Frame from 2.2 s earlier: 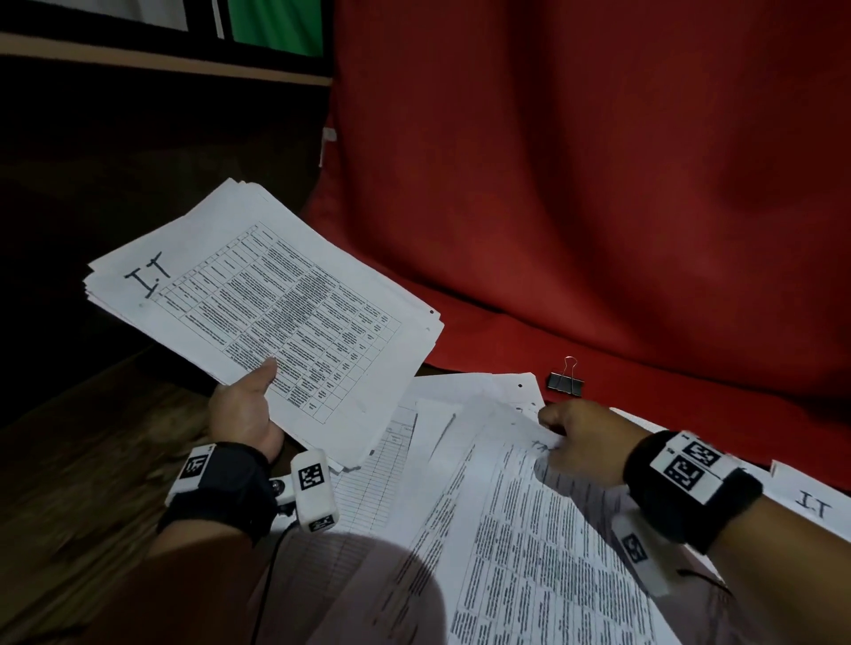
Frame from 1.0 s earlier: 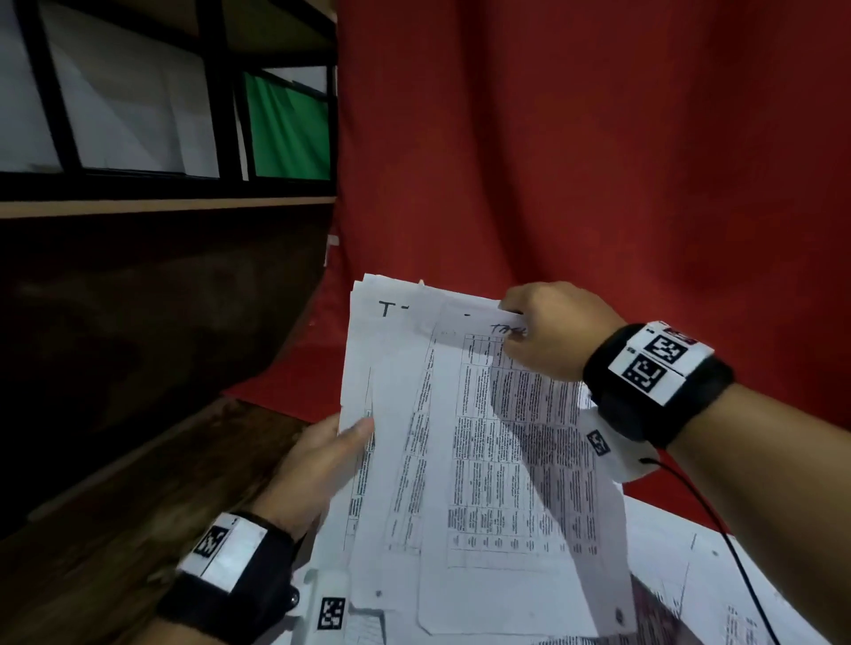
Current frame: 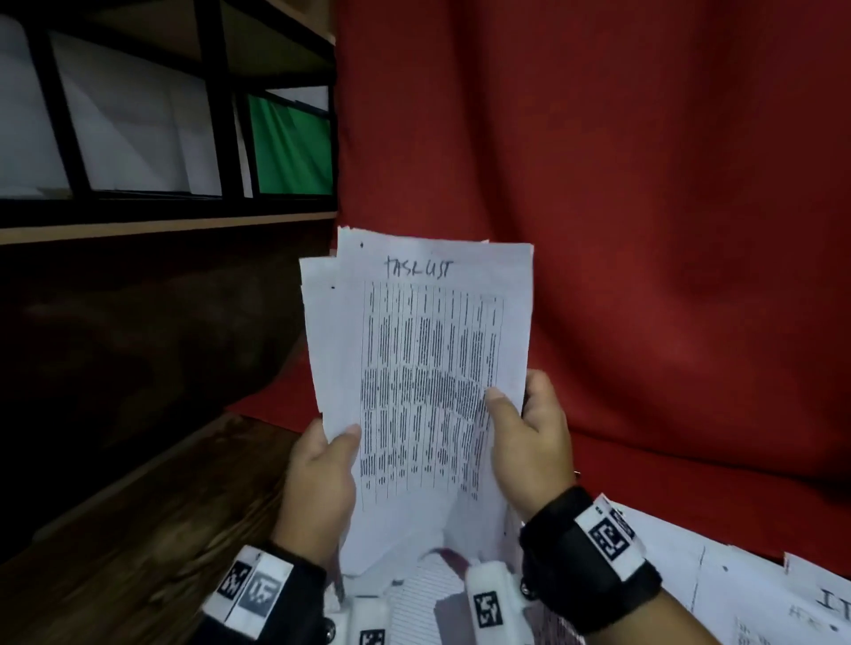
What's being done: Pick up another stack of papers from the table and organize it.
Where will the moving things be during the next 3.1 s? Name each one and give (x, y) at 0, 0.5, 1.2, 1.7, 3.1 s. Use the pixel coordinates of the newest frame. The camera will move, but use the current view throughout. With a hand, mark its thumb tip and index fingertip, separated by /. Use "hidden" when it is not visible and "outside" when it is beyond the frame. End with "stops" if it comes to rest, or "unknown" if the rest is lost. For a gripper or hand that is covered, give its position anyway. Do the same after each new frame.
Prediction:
thick stack of printed papers: (412, 406) (404, 422) (411, 442) (404, 420) (246, 423)
printed sheets headed TASKLIST: (425, 399) (407, 431) (411, 446) (404, 420) (246, 423)
lined stock card sheets: (425, 605) (425, 605) (425, 605) hidden (386, 614)
left hand: (356, 429)/(367, 404) (344, 406)/(348, 378) (338, 421)/(353, 403) (365, 441)/(370, 421) (243, 472)/(261, 462)
right hand: (491, 389)/(491, 382) (498, 368)/(527, 251) (481, 375)/(480, 359) (450, 419)/(448, 404) (409, 540)/(411, 526)

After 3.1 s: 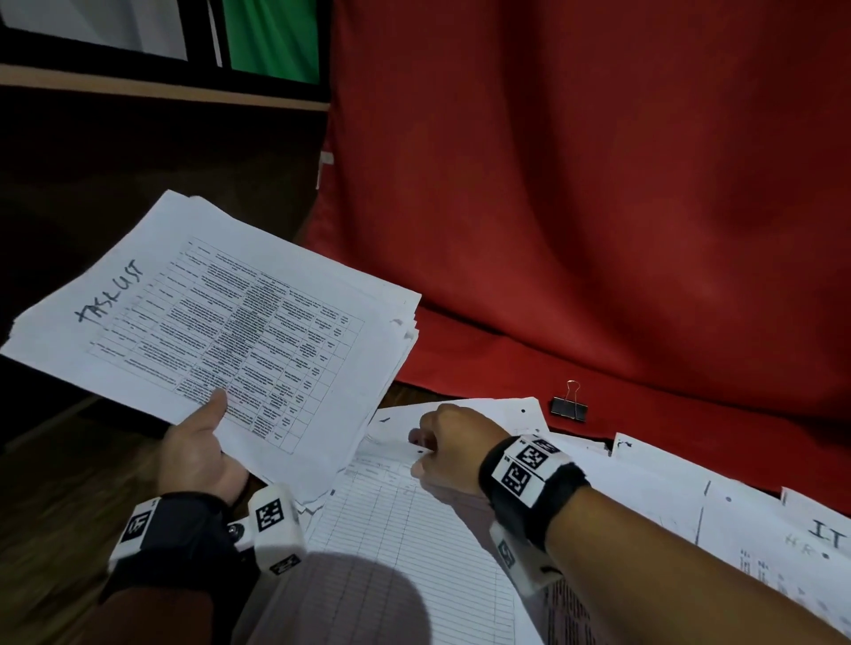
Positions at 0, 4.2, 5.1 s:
thick stack of printed papers: (233, 339) (261, 345) (318, 371)
printed sheets headed TASKLIST: (233, 339) (261, 345) (318, 371)
lined stock card sheets: (406, 545) (616, 601) (369, 385)
left hand: (231, 392)/(252, 382) (230, 387)/(245, 385) (289, 395)/(288, 376)
right hand: (416, 466)/(418, 453) (628, 479)/(617, 454) (377, 236)/(371, 236)

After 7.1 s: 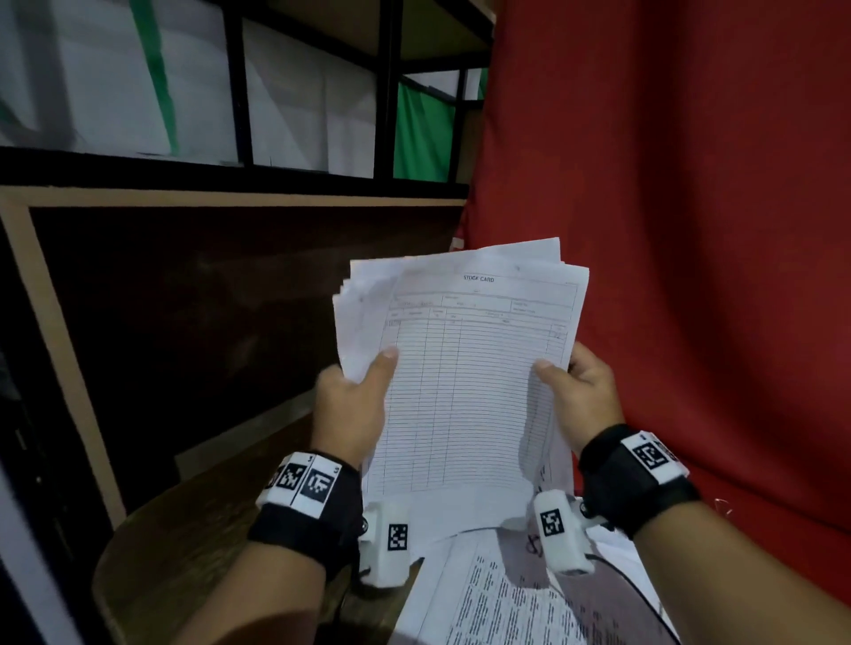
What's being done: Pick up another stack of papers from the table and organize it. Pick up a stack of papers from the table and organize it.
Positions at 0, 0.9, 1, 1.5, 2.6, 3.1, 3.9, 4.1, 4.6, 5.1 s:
thick stack of printed papers: (459, 399) (461, 417) (463, 403) (458, 407) (339, 405) (340, 408) (339, 408) (341, 410) (339, 411) (349, 407)
lined stock card sheets: (468, 406) (464, 417) (466, 407) (458, 407) (339, 405) (340, 408) (339, 408) (341, 410) (339, 411) (349, 407)
printed sheets marked 18 and HR: (512, 598) (512, 598) (512, 598) (512, 598) outside outside outside outside outside outside
left hand: (391, 348)/(395, 351) (401, 398)/(411, 382) (398, 380)/(411, 373) (403, 434)/(406, 424) (339, 451)/(346, 449) (342, 452)/(350, 453) stops
right hand: (534, 361)/(528, 339) (524, 437)/(511, 415) (535, 423)/(521, 395) (519, 466)/(500, 428) (579, 527)/(570, 532) (593, 597)/(585, 586) (575, 583)/(557, 572) (582, 628)/(586, 619) (574, 588)/(583, 599) (628, 539)/(620, 545)

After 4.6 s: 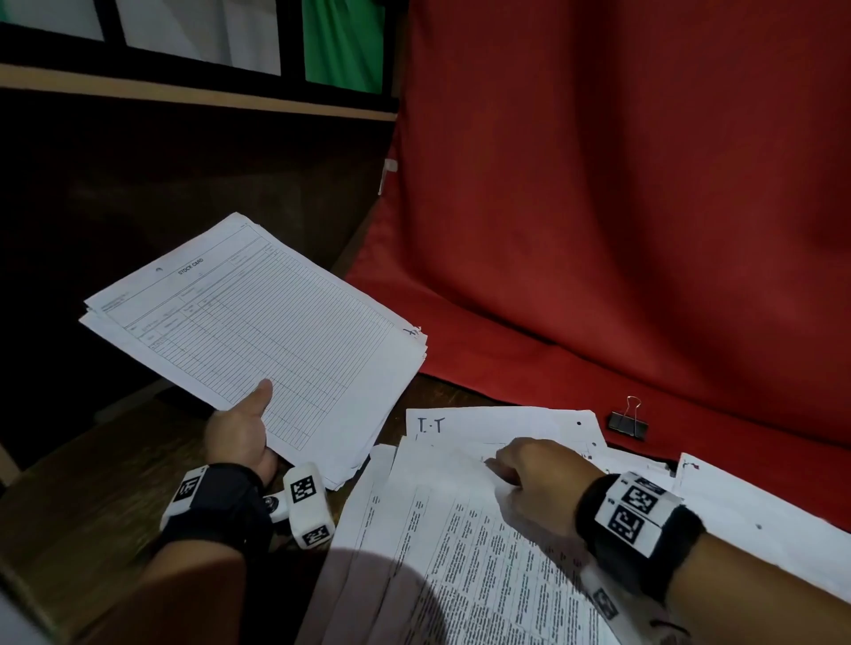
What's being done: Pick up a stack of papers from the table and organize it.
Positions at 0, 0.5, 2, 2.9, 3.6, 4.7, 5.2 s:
thick stack of printed papers: (263, 343) (275, 339) (376, 266) (414, 331) (441, 347) (442, 357) (450, 345)
lined stock card sheets: (263, 343) (275, 339) (342, 249) hidden hidden hidden hidden
printed sheets marked 18 and HR: (485, 565) (490, 527) (523, 271) (502, 310) (458, 334) (459, 346) (466, 339)
left hand: (272, 384)/(284, 387) (274, 388)/(281, 382) (364, 319)/(382, 312) (387, 358)/(386, 333) (356, 371)/(366, 345) (352, 329)/(360, 311) (379, 277)/(397, 256)
right hand: (502, 481)/(509, 490) (549, 433)/(541, 439) (571, 168)/(601, 166) (552, 190)/(566, 173) (530, 328)/(530, 297) (526, 302)/(525, 284) (579, 292)/(650, 215)

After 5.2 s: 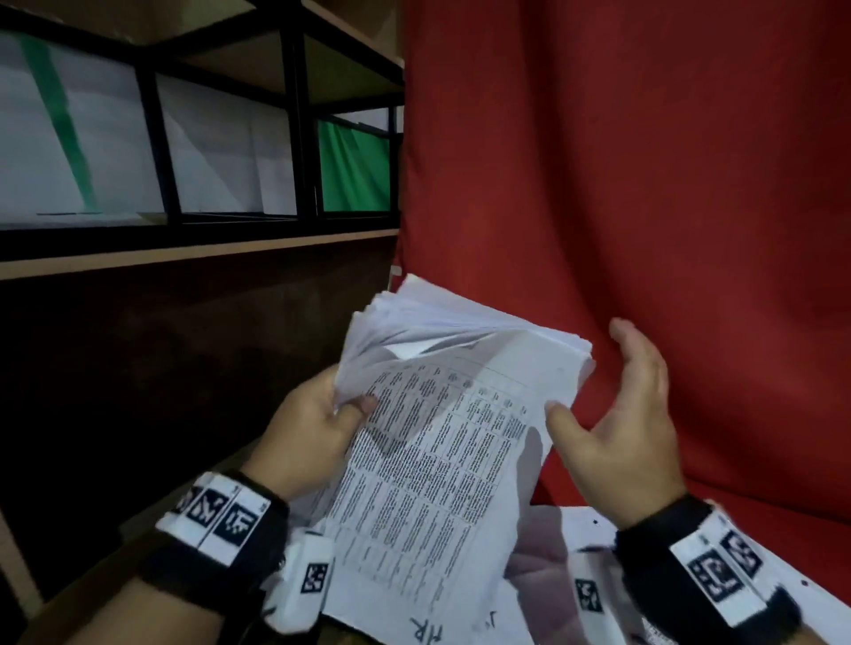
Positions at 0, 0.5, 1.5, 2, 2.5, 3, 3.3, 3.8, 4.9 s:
thick stack of printed papers: (439, 459) (451, 467) (423, 506) (434, 426) (466, 471) (427, 492) (426, 484) (360, 460) (305, 454)
printed sheets marked 18 and HR: (439, 465) (451, 467) (423, 506) (434, 426) (466, 471) (427, 492) (426, 484) (360, 460) (305, 454)
printed sheets marked H.R and TASKLIST: (804, 605) (804, 605) (804, 605) (804, 605) (804, 605) (804, 605) (804, 605) (804, 605) outside
left hand: (372, 397)/(386, 379) (331, 398)/(299, 354) (333, 497)/(333, 495) (354, 477)/(354, 455) (338, 506)/(352, 476) (366, 454)/(376, 426) (377, 470)/(393, 447) (323, 452)/(328, 438) (272, 488)/(285, 468)
right hand: (552, 403)/(604, 330) (571, 418)/(560, 402) (536, 478)/(527, 460) (512, 437)/(488, 429) (542, 438)/(531, 411) (512, 470)/(508, 439) (516, 504)/(496, 465) (608, 495)/(615, 471) (590, 588)/(575, 580)

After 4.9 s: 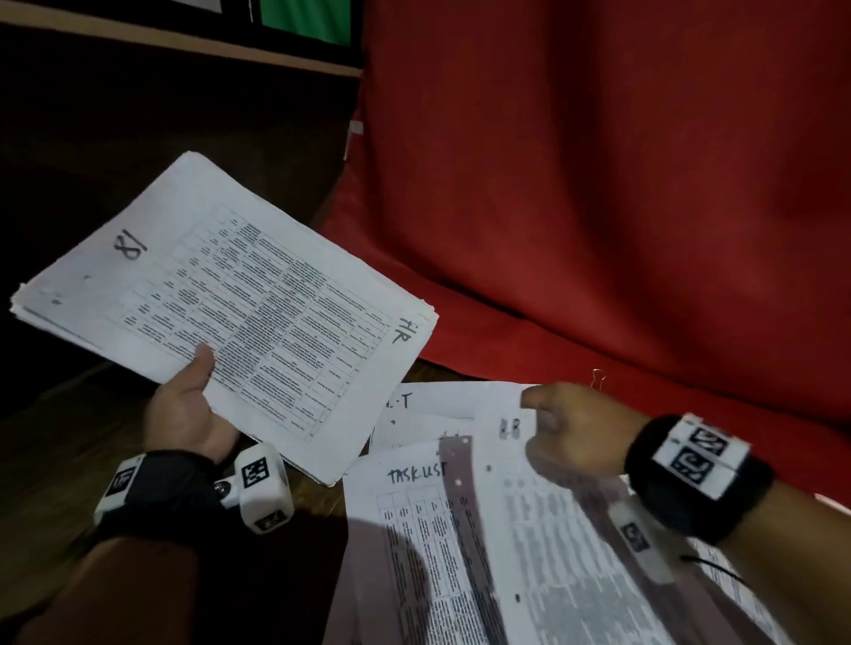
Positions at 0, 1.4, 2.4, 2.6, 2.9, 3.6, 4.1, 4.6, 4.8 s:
thick stack of printed papers: (246, 317) (231, 313) (328, 296) (337, 290) (394, 299) (434, 383) (412, 363) (424, 350) (439, 356)
printed sheets marked 18 and HR: (246, 317) (231, 313) (328, 296) (322, 311) hidden hidden hidden hidden hidden
printed sheets marked H.R and TASKLIST: (585, 545) (465, 540) (484, 297) (488, 273) (504, 238) (683, 339) (590, 341) (634, 310) (703, 284)
left hand: (207, 350)/(223, 331) (201, 350)/(224, 333) (289, 267)/(303, 257) (331, 263)/(349, 261) (372, 281)/(371, 255) (367, 365)/(381, 345) (341, 369)/(347, 333) (344, 359)/(356, 328) (343, 333)/(379, 319)
right hand: (544, 446)/(528, 440) (490, 455)/(457, 432) (473, 174)/(457, 171) (479, 130)/(477, 134) (476, 124)/(497, 128) (545, 328)/(542, 322) (521, 352)/(528, 302) (545, 347)/(554, 308) (565, 335)/(552, 315)

